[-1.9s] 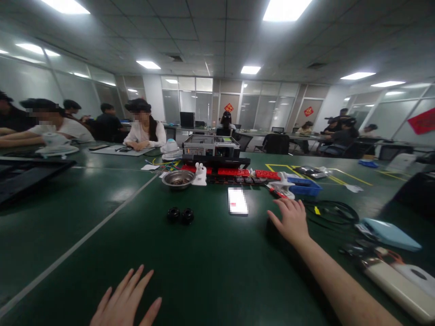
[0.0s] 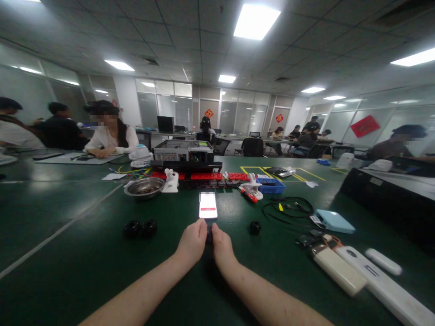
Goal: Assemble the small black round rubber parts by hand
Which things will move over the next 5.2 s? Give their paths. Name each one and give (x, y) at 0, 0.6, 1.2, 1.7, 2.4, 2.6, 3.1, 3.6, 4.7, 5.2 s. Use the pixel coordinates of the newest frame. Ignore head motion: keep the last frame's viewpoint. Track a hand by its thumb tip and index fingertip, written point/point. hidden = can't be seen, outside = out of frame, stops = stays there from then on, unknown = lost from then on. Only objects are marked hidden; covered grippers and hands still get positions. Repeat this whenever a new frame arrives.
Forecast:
black round rubber part: (209, 235) (209, 243) (199, 235) (204, 236) (214, 232) (214, 235) (205, 239) (206, 236) (204, 234) (209, 238)
left hand: (207, 221)/(205, 235) (207, 232)/(208, 234) (195, 221)/(200, 234) (205, 229)/(204, 229) (210, 234)/(213, 230) (206, 230)/(213, 234) (200, 224)/(213, 244) (214, 241)/(209, 231) (203, 221)/(208, 232) (212, 247)/(214, 226)
right hand: (214, 222)/(207, 238) (215, 223)/(208, 245) (204, 237)/(207, 216) (209, 230)/(207, 236) (211, 232)/(214, 224) (211, 236)/(209, 225) (214, 246)/(204, 226) (213, 225)/(210, 240) (214, 243)/(206, 228) (215, 224)/(211, 240)

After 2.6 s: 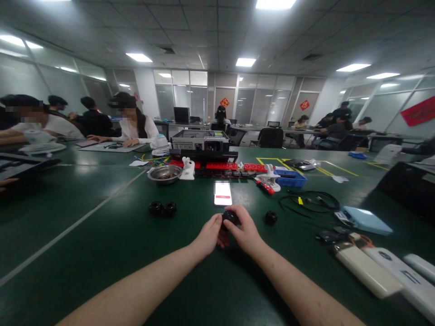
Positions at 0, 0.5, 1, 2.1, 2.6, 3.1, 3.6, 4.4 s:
black round rubber part: (230, 219) (222, 223) stops
left hand: (221, 215)/(228, 219) (216, 209)/(228, 228) (229, 225)/(225, 216) (219, 206)/(223, 217) (228, 231)/(229, 212) (222, 212)/(226, 217) (227, 227)/(225, 210) (226, 228)/(226, 211)
right hand: (227, 221)/(225, 210) (229, 230)/(220, 211) (228, 211)/(225, 224) (229, 227)/(221, 213) (231, 210)/(226, 224) (228, 228)/(222, 209) (229, 212)/(227, 224) (231, 212)/(228, 226)

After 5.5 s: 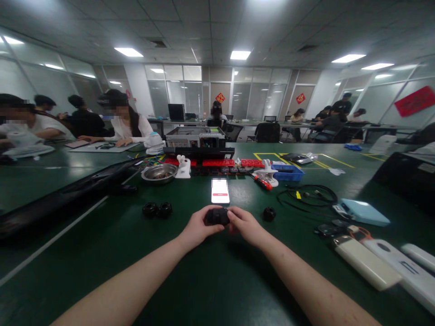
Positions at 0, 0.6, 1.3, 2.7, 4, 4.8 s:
left hand: (225, 226)/(222, 208) (223, 220)/(220, 209) (219, 213)/(218, 208) (220, 227)/(224, 208) (219, 213)/(220, 216) (222, 223)/(219, 208)
right hand: (227, 212)/(222, 216) (226, 215)/(225, 201) (222, 222)/(224, 203) (229, 207)/(226, 221) (224, 229)/(223, 214) (225, 213)/(225, 218)

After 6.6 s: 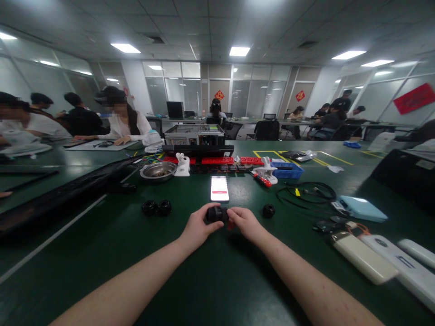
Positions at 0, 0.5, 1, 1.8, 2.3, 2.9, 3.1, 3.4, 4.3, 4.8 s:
left hand: (223, 221)/(220, 206) (223, 225)/(222, 208) (222, 216)/(219, 206) (223, 226)/(222, 207) (222, 221)/(220, 207) (217, 210)/(218, 210) (220, 217)/(218, 206) (225, 230)/(226, 211) (224, 228)/(225, 211) (220, 213)/(220, 212)
right hand: (225, 210)/(229, 222) (230, 204)/(228, 218) (224, 214)/(223, 207) (226, 208)/(225, 216) (227, 205)/(223, 207) (221, 223)/(222, 219) (222, 216)/(222, 216) (225, 206)/(228, 220) (227, 204)/(229, 224) (221, 225)/(224, 211)

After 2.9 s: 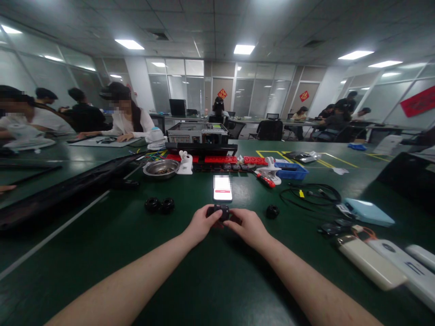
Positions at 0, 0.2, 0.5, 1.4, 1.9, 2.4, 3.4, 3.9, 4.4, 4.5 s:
left hand: (221, 210)/(222, 209) (224, 217)/(222, 206) (229, 230)/(230, 211) (228, 228)/(229, 210) (224, 212)/(223, 211) (227, 222)/(225, 208) (227, 218)/(225, 207) (225, 220)/(224, 205) (225, 214)/(223, 206) (223, 210)/(223, 209)
right hand: (225, 222)/(225, 218) (226, 215)/(226, 216) (229, 206)/(232, 220) (231, 204)/(232, 224) (225, 225)/(228, 211) (231, 206)/(230, 219) (227, 213)/(229, 215) (233, 203)/(229, 213) (226, 217)/(228, 209) (226, 222)/(227, 209)

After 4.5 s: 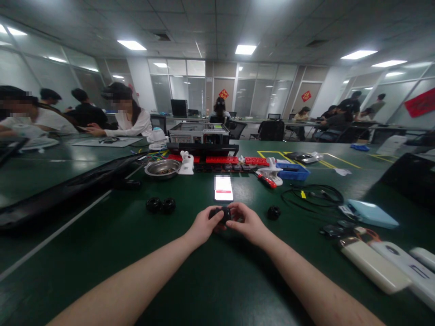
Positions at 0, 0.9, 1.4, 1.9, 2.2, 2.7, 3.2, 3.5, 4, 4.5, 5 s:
left hand: (224, 210)/(224, 209) (228, 221)/(225, 209) (227, 220)/(224, 207) (223, 209)/(225, 210) (223, 210)/(222, 208) (229, 225)/(227, 209) (223, 209)/(222, 207) (228, 218)/(224, 205) (219, 205)/(225, 213) (227, 222)/(225, 205) (224, 210)/(223, 209)
right hand: (227, 222)/(228, 209) (228, 213)/(230, 219) (231, 209)/(229, 217) (228, 217)/(226, 207) (226, 220)/(225, 205) (229, 213)/(229, 217) (227, 218)/(228, 202) (230, 211)/(227, 217) (229, 222)/(222, 203) (232, 209)/(233, 223) (225, 221)/(227, 210)

